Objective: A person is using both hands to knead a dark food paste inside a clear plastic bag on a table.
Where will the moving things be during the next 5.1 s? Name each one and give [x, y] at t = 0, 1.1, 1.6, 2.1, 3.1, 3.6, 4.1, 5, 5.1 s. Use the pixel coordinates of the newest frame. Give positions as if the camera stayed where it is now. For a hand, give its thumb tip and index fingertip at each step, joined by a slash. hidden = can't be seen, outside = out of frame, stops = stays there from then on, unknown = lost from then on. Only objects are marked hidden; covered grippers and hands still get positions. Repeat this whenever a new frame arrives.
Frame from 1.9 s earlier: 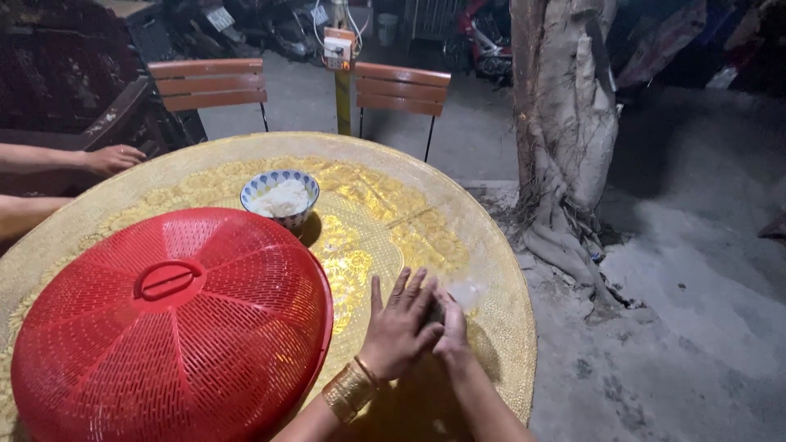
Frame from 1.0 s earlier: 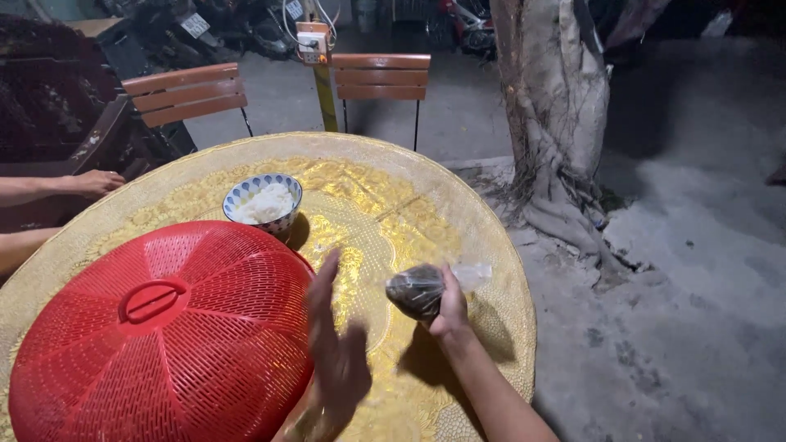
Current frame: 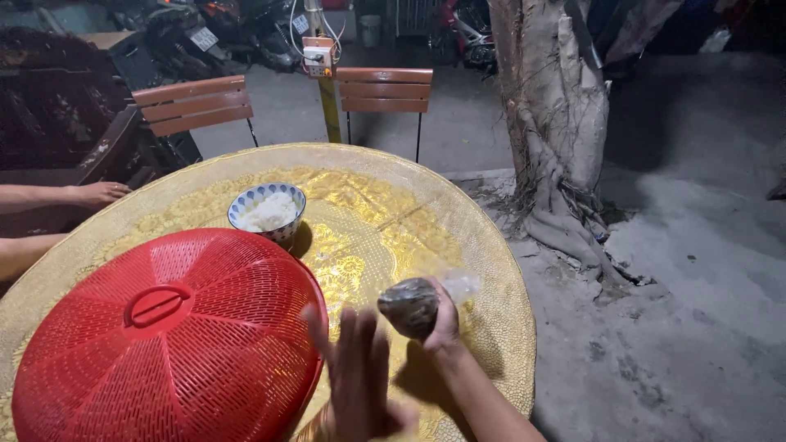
clear plastic bag of dark food paste: [410, 307] [403, 314] [410, 315] [415, 306] [407, 324] [405, 320] [408, 335] [413, 342] [411, 344]
left hand: [415, 385]/[389, 322] [360, 283]/[385, 270] [414, 343]/[385, 274] [426, 367]/[402, 290] [401, 300]/[409, 298] [373, 293]/[376, 311] [374, 285]/[389, 329] [377, 292]/[388, 324] [391, 294]/[396, 314]
right hand: [430, 277]/[414, 286] [418, 281]/[397, 274] [413, 283]/[393, 270] [409, 284]/[381, 272] [417, 287]/[409, 255] [420, 277]/[423, 283] [390, 295]/[401, 302] [424, 281]/[426, 287] [422, 282]/[427, 291]

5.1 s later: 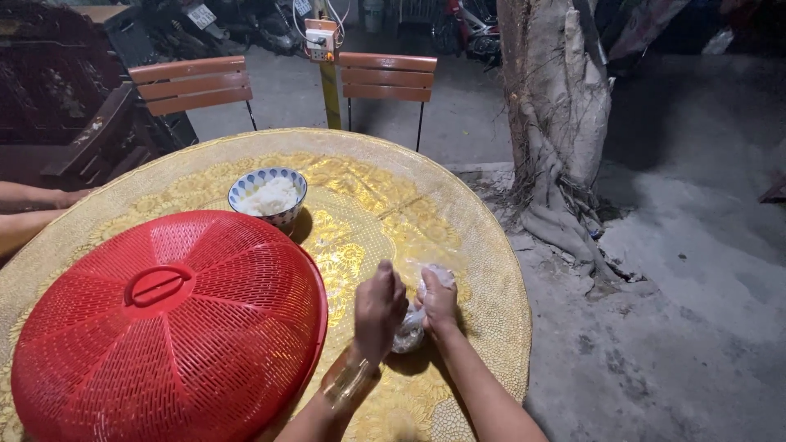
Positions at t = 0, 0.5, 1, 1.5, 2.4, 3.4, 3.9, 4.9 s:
clear plastic bag of dark food paste: [410, 329] [420, 319] [420, 317] [420, 318] [418, 321] [419, 341] [416, 340] [416, 332]
left hand: [393, 279]/[397, 299] [402, 275]/[414, 309] [412, 287]/[423, 313] [414, 289]/[421, 322] [414, 297]/[424, 336] [411, 313]/[415, 346] [405, 308]/[407, 341] [412, 312]/[406, 344]
right hand: [422, 269]/[427, 278] [419, 270]/[425, 274] [419, 272]/[423, 272] [420, 270]/[417, 280] [414, 271]/[422, 270] [411, 274]/[406, 279] [409, 278]/[414, 272] [409, 278]/[417, 278]

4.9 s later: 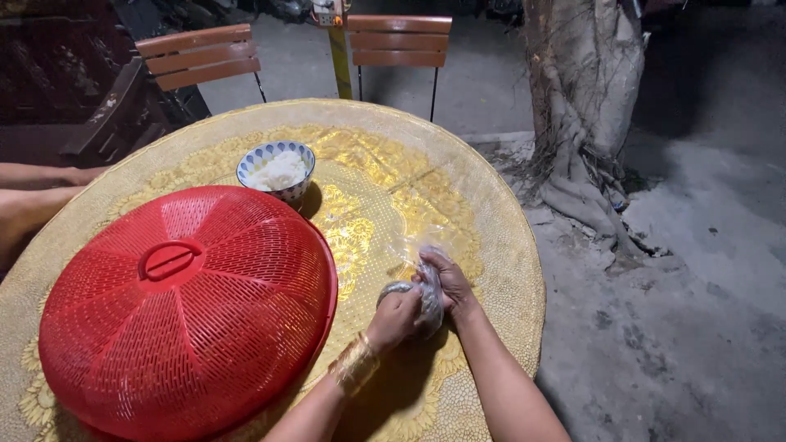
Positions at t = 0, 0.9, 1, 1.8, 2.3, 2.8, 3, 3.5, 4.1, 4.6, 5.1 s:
clear plastic bag of dark food paste: [425, 307] [417, 304] [416, 301] [410, 301] [414, 300] [417, 310] [419, 314] [415, 309] [420, 306] [413, 307] [417, 317]
left hand: [420, 287]/[413, 319] [426, 294]/[417, 328] [426, 298]/[416, 332] [440, 301]/[426, 337] [429, 298]/[417, 338] [427, 289]/[413, 327] [410, 285]/[413, 317] [383, 267]/[382, 306] [403, 281]/[403, 308] [395, 274]/[398, 296] [420, 308]/[423, 289]
right hand: [418, 253]/[426, 253] [417, 254]/[425, 255] [417, 253]/[424, 253] [417, 253]/[424, 253] [418, 253]/[424, 256] [417, 253]/[423, 255] [417, 253]/[423, 256] [415, 255]/[424, 258] [416, 257]/[423, 257] [416, 252]/[423, 248] [387, 270]/[379, 261]

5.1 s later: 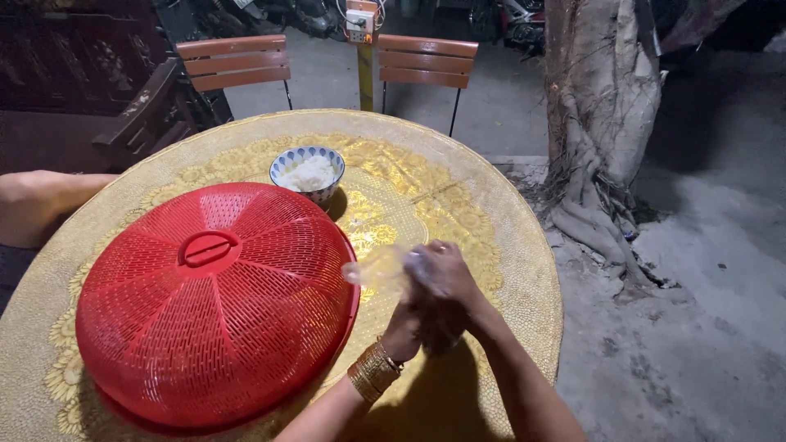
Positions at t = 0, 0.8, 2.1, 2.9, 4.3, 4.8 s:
left hand: [439, 314]/[443, 295] [404, 292]/[409, 289] [416, 289]/[405, 286] [419, 287]/[408, 281] [435, 290]/[418, 279] [411, 279]/[409, 276]
right hand: [413, 273]/[404, 264] [485, 248]/[465, 261] [475, 256]/[465, 292] [472, 253]/[471, 286] [495, 240]/[489, 275] [518, 235]/[505, 274]

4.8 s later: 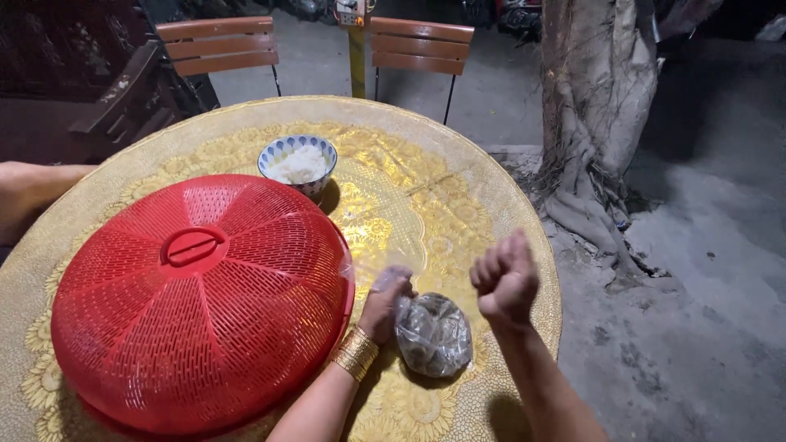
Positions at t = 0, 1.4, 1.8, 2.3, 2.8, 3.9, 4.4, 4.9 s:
left hand: [409, 275]/[407, 272] [412, 276]/[409, 290] [408, 268]/[406, 282] stops
right hand: [522, 231]/[508, 272] [463, 233]/[453, 271] [459, 239]/[448, 274] [448, 236]/[451, 272] [498, 217]/[477, 257] [494, 281]/[471, 315] [524, 279]/[504, 314] [565, 279]/[529, 308]

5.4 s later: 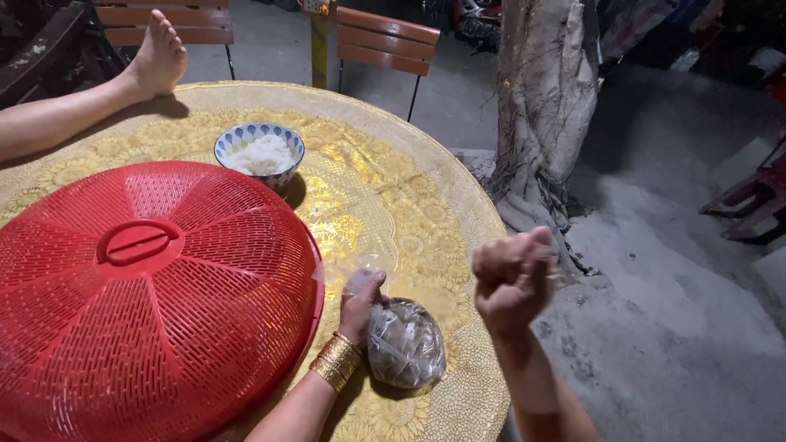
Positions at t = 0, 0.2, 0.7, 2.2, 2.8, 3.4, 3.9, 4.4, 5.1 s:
clear plastic bag of dark food paste: [405, 344] [396, 341] [391, 345] [403, 343] [403, 343] [403, 341] [393, 343] [387, 341] [397, 340]
left hand: [386, 271]/[381, 278] [386, 273]/[381, 280] [385, 272]/[380, 281] [377, 268]/[374, 280] [372, 269]/[376, 282] [389, 289]/[381, 279] [380, 273]/[381, 286] stops
right hand: [537, 233]/[506, 274] [423, 256]/[415, 295] [431, 254]/[413, 290] [514, 223]/[468, 252] [660, 283]/[609, 299] [530, 293]/[512, 310] [415, 298]/[404, 326] [424, 309]/[418, 332] [409, 316]/[409, 313]

